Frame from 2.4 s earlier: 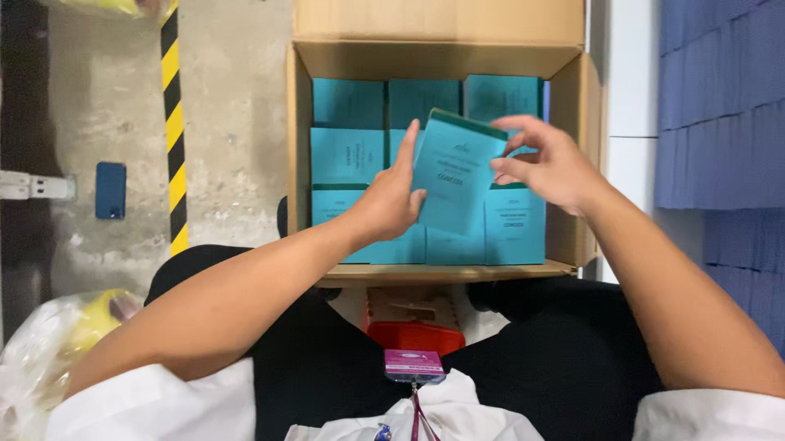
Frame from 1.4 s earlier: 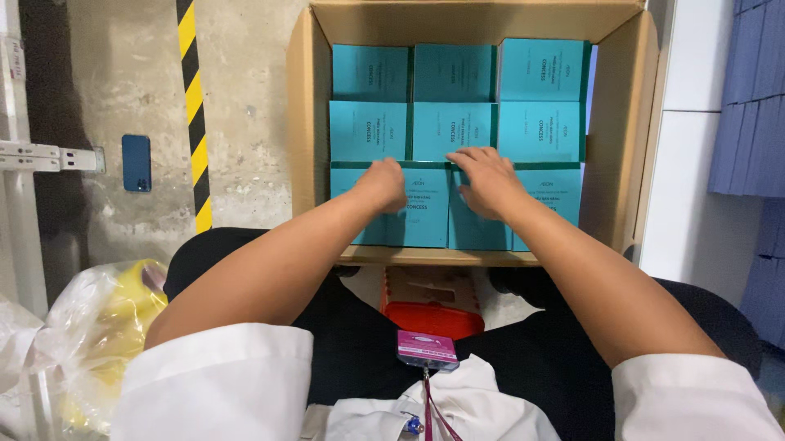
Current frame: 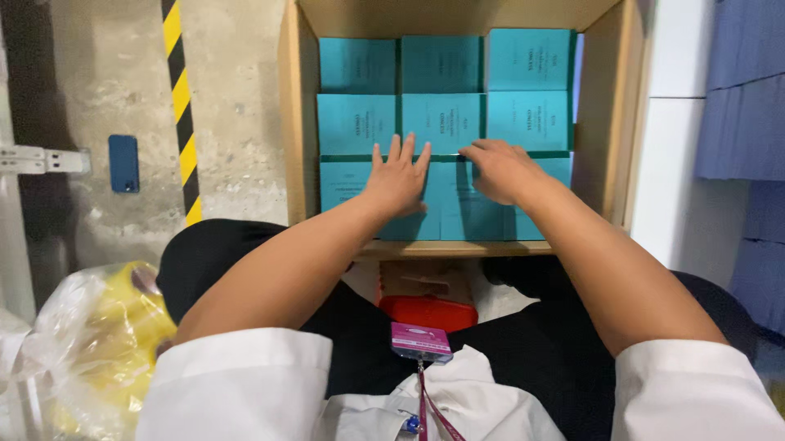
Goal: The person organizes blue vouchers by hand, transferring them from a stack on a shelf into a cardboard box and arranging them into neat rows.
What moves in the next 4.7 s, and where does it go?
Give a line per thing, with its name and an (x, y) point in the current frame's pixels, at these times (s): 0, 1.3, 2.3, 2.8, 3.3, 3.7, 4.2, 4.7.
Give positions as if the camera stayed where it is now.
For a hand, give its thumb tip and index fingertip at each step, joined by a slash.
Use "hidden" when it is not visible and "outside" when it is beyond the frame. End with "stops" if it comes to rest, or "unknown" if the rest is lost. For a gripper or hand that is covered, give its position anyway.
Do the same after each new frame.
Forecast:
teal voucher booklet bundle: hidden outside outside outside (623, 165) (598, 186) (589, 193) (586, 205)
left hand: (424, 213)/(426, 143) outside outside (766, 149)/outside (589, 201)/(599, 165) (577, 212)/(591, 187) (576, 220)/(588, 186) (571, 224)/(584, 188)
right hand: (480, 185)/(463, 149) outside outside outside (635, 173)/(658, 147) (605, 196)/(622, 170) (588, 206)/(608, 199) (587, 219)/(602, 216)

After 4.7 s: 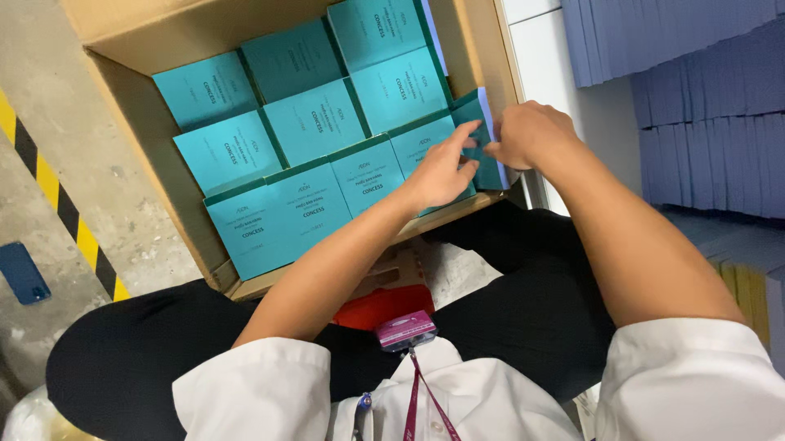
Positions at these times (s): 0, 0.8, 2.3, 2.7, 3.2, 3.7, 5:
teal voucher booklet bundle: (481, 140) (480, 136) (479, 136) (479, 139) (469, 120) stops
left hand: (475, 164)/(476, 121) (483, 188)/(479, 143) (488, 180)/(474, 133) (487, 174)/(477, 137) (525, 123)/(523, 80) outside outside
right hand: (489, 153)/(504, 143) (493, 150)/(507, 143) (483, 134)/(502, 124) (478, 132)/(511, 121) (642, 72)/(659, 57) outside outside

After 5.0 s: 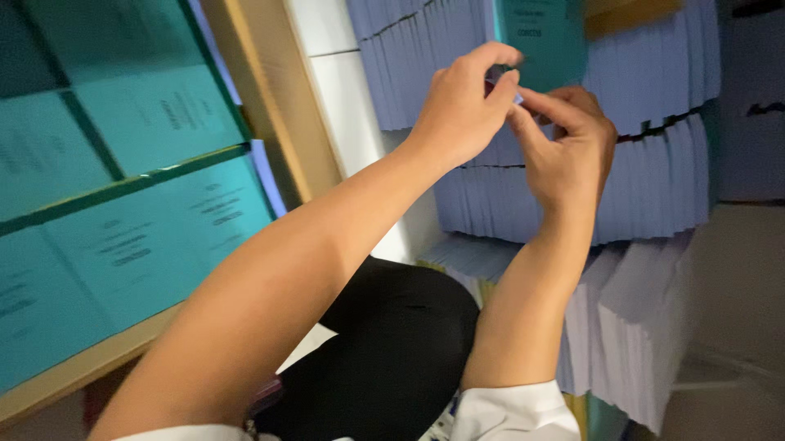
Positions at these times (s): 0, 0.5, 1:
teal voucher booklet bundle: (540, 43) (407, 113) (313, 141)
left hand: (515, 74)/(518, 54) (381, 142)/(390, 126) (289, 187)/(286, 179)
right hand: (506, 109)/(524, 88) (442, 96)/(438, 71) (346, 130)/(339, 78)

